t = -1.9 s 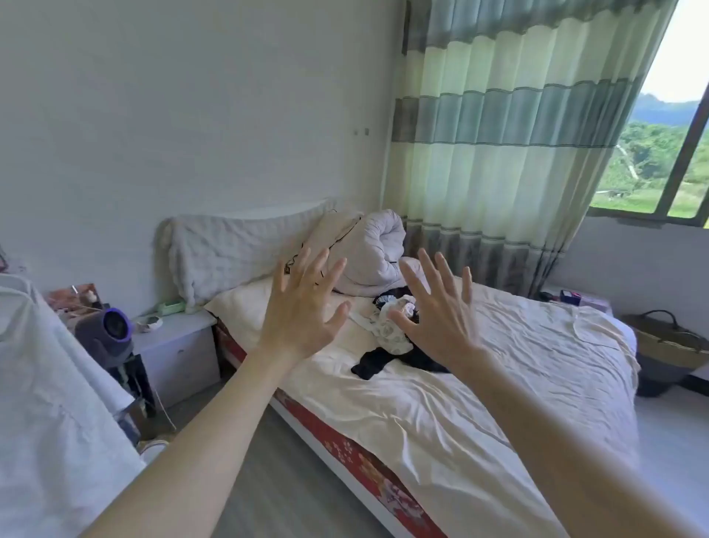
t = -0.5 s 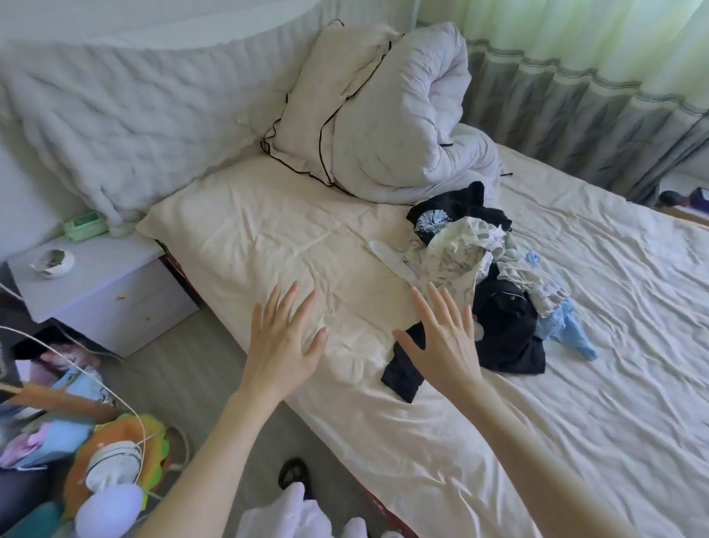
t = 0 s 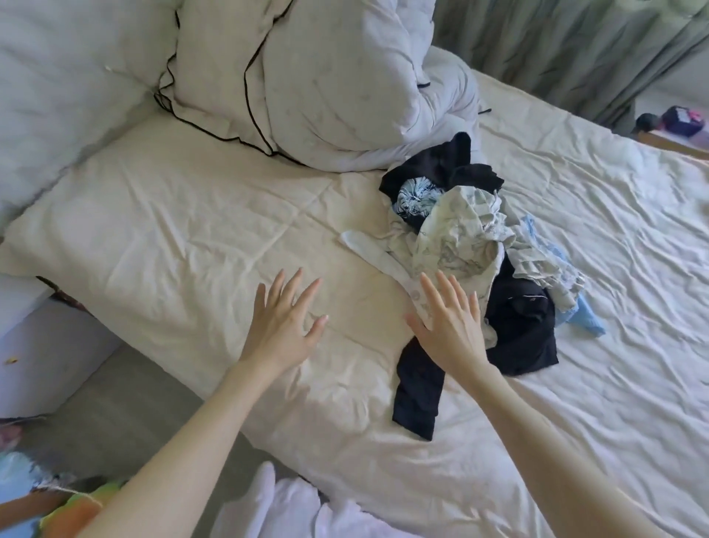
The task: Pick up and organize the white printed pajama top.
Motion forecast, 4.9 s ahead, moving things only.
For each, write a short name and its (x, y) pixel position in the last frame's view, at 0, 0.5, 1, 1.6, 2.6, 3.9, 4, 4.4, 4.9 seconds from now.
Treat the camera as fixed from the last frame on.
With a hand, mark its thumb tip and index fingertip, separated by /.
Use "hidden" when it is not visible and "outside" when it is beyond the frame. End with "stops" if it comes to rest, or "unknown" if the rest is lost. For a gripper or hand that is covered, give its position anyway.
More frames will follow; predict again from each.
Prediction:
white printed pajama top: (463, 242) (456, 264) (461, 246) (426, 302) (389, 329) (410, 334) (404, 331) (327, 217) (124, 87)
left hand: (324, 311)/(316, 272) (382, 272)/(382, 247) (434, 273)/(452, 235) (399, 372)/(420, 359) (357, 368)/(355, 360) (403, 279)/(418, 277) (386, 256)/(402, 264) (234, 67)/(178, 59) unknown
right hand: (406, 310)/(424, 271) (475, 228)/(500, 223) (467, 269)/(462, 272) (459, 379)/(466, 375) (456, 394)/(449, 392) (472, 325)/(483, 307) (466, 303)/(483, 281) (426, 75)/(434, 82) unknown

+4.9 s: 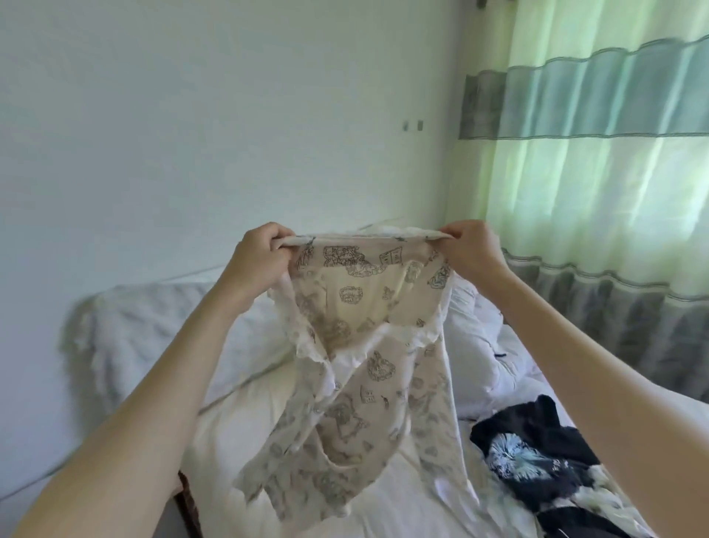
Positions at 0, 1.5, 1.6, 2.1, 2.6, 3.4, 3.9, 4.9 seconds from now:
white printed pajama top: (360, 372) (382, 411) (385, 416) (392, 443) (401, 477) outside outside outside
left hand: (294, 243)/(301, 241) (310, 328)/(303, 332) (309, 319)/(302, 324) (326, 364)/(346, 328) (332, 355)/(336, 363) (319, 485)/(311, 493) outside/(291, 535) (342, 477)/(339, 483)
right hand: (431, 233)/(429, 237) (405, 278)/(402, 297) (403, 303)/(412, 316) (455, 315)/(437, 332) (436, 364)/(468, 375) (483, 452)/(494, 470) (561, 536)/outside (427, 477)/(429, 484)

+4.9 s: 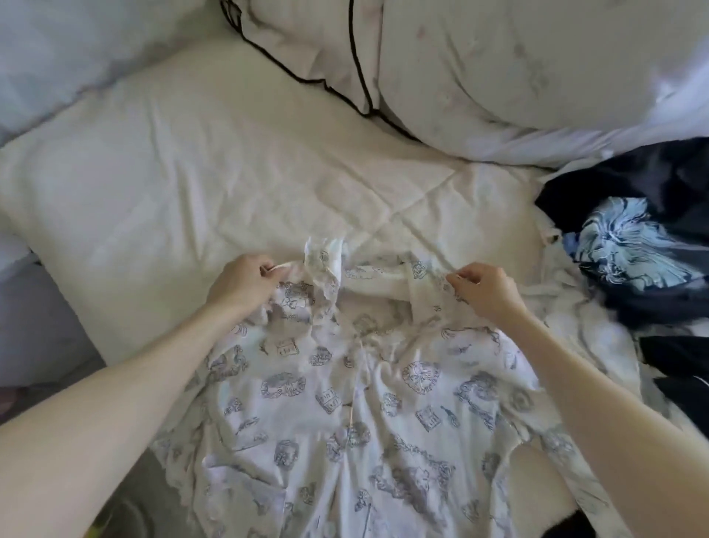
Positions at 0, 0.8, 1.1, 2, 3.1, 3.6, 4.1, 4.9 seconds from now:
white printed pajama top: (360, 416) (362, 395) (361, 387) (362, 381) (378, 376) (360, 383) (349, 406) (332, 385)
left hand: (282, 266)/(277, 274) (329, 208)/(321, 205) (343, 221)/(340, 212) (331, 207)/(331, 210) (407, 267)/(410, 237) (339, 227)/(344, 208) (283, 303)/(263, 271) (221, 253)/(212, 259)
right hand: (448, 272)/(449, 279) (419, 218)/(423, 211) (414, 219)/(422, 233) (425, 242)/(411, 225) (416, 235)/(418, 224) (404, 277)/(410, 247) (346, 317)/(354, 284) (315, 218)/(321, 233)

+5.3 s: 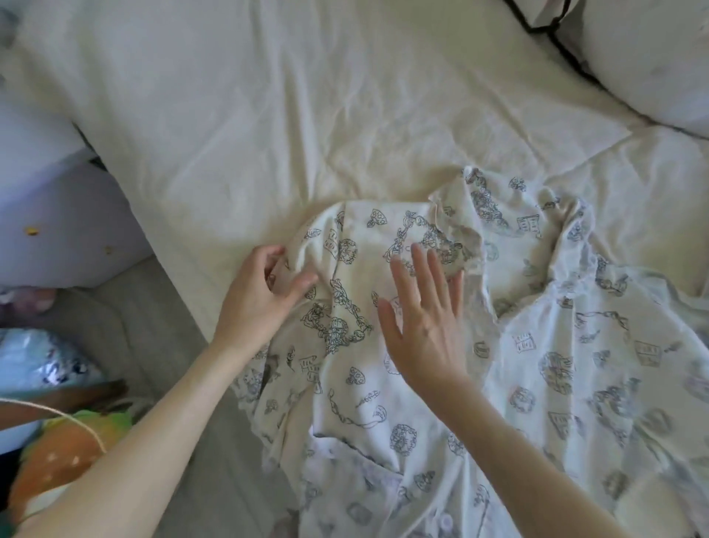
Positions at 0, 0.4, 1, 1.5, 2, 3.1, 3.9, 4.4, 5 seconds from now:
white printed pajama top: (476, 383) (469, 386) (471, 419) (470, 440) (463, 456) (450, 478) (467, 501) (463, 468) (468, 458)
left hand: (315, 271)/(292, 252) (211, 207)/(211, 204) (319, 429)/(316, 440) (277, 527)/(272, 496) outside outside outside (423, 528)/(425, 509) (419, 526)/(419, 525)
right hand: (385, 295)/(397, 261) (344, 343)/(360, 294) (391, 459)/(411, 410) outside/(438, 518) outside outside outside outside/(446, 516) (437, 529)/outside

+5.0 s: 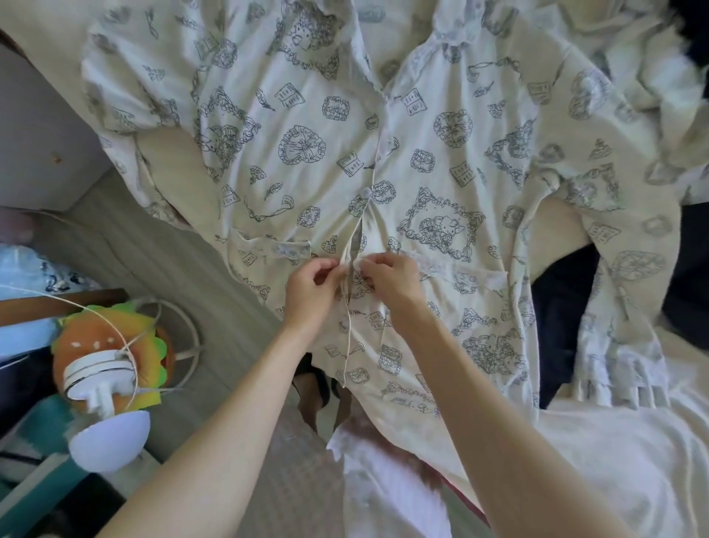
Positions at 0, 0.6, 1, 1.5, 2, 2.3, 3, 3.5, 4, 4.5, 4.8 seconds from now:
white printed pajama top: (371, 194) (373, 192) (374, 194) (374, 191) (380, 192) (391, 191) (412, 199) (374, 196) (381, 185) (396, 183) (390, 184)
left hand: (344, 264)/(345, 265) (344, 270)/(352, 265) (347, 265)/(355, 264) (348, 267)/(351, 263) (377, 303)/(405, 259) (433, 328)/(452, 288) (503, 279)/(541, 297) (405, 271)/(394, 250) (492, 191)/(495, 174) (568, 166)/(561, 158) (549, 146)/(556, 121)
right hand: (359, 263)/(357, 266) (358, 265)/(353, 268) (361, 270)/(356, 273) (357, 262)/(359, 268) (502, 297)/(505, 285) (639, 281)/(670, 279) (568, 307)/(542, 303) (551, 299)/(543, 284) (515, 256)/(514, 258) (580, 234)/(574, 241) (565, 234)/(561, 239)

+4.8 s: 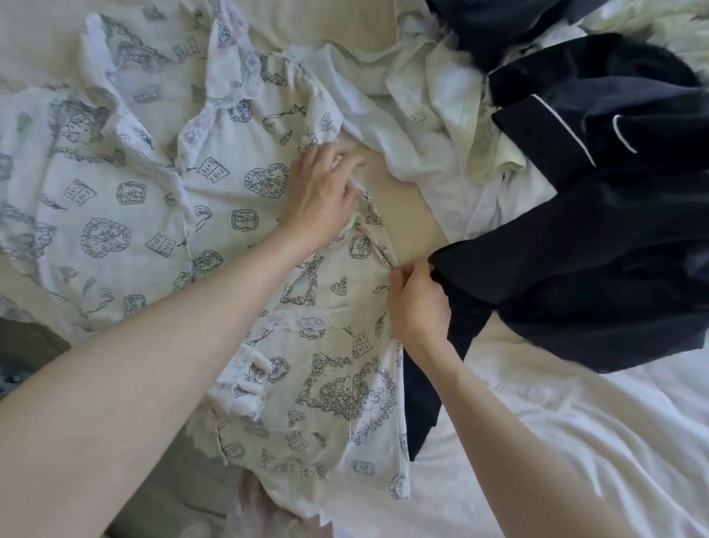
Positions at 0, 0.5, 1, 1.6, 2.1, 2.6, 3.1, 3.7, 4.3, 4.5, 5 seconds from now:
white printed pajama top: (205, 255) (224, 267) (218, 260) (199, 264) (199, 264) (191, 264) (176, 271) (147, 273) (135, 269) (135, 269) (94, 258)
left hand: (356, 185)/(357, 158) (280, 147)/(287, 134) (323, 87)/(321, 77) (262, 265)/(256, 268) (226, 318)/(231, 311) (66, 353)/(48, 324) (27, 281)/(23, 277) outside (111, 333)/(94, 291) outside outside
right hand: (403, 267)/(408, 269) (348, 201)/(339, 220) (384, 198)/(372, 195) (325, 242)/(321, 248) (291, 284)/(276, 289) (211, 335)/(213, 327) (244, 276)/(240, 275) (300, 235)/(296, 233) (178, 285)/(204, 254) (78, 299)/(82, 247) (93, 294)/(91, 231)

